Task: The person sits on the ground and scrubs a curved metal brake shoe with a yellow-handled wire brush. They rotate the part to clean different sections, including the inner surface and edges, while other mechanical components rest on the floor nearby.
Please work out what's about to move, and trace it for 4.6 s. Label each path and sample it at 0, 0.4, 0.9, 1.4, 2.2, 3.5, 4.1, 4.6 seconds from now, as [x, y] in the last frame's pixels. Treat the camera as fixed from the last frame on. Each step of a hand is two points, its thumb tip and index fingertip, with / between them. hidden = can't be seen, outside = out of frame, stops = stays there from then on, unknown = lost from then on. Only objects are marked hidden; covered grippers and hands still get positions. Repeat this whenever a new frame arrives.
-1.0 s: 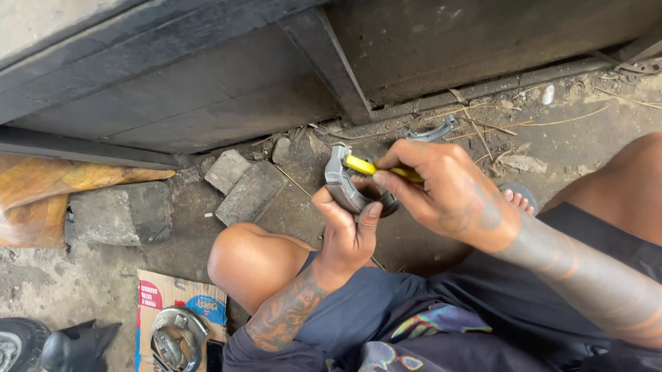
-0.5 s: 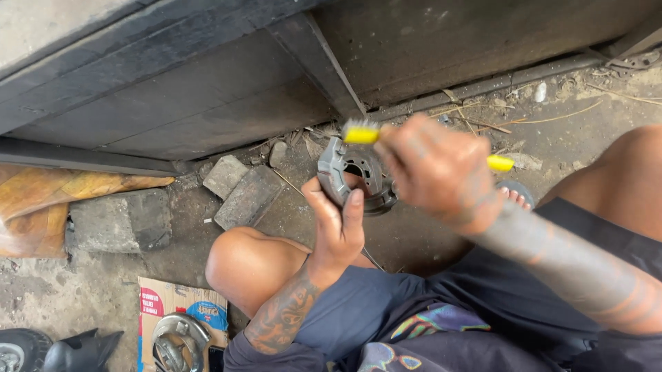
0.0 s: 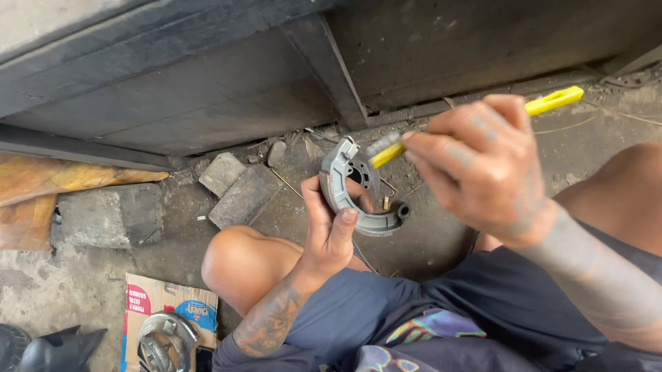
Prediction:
curved metal brake shoe: [342, 198] [345, 193] [343, 190] [350, 199] [361, 202] [364, 200] stops
yellow-handled wire brush: [471, 126] [467, 158] [425, 155] [432, 175] [436, 168] [426, 178] stops
left hand: [351, 211]/[341, 195] [369, 214]/[350, 200] [366, 205]/[348, 192] [370, 214]/[350, 198] [378, 212]/[368, 200] [381, 211]/[364, 198] [389, 215]/[369, 196] [386, 213]/[371, 193]
right hand: [406, 143]/[408, 142] [391, 171]/[388, 171] [380, 158]/[381, 150] [387, 174]/[395, 164] [400, 167]/[395, 158] [393, 182]/[395, 174] stops

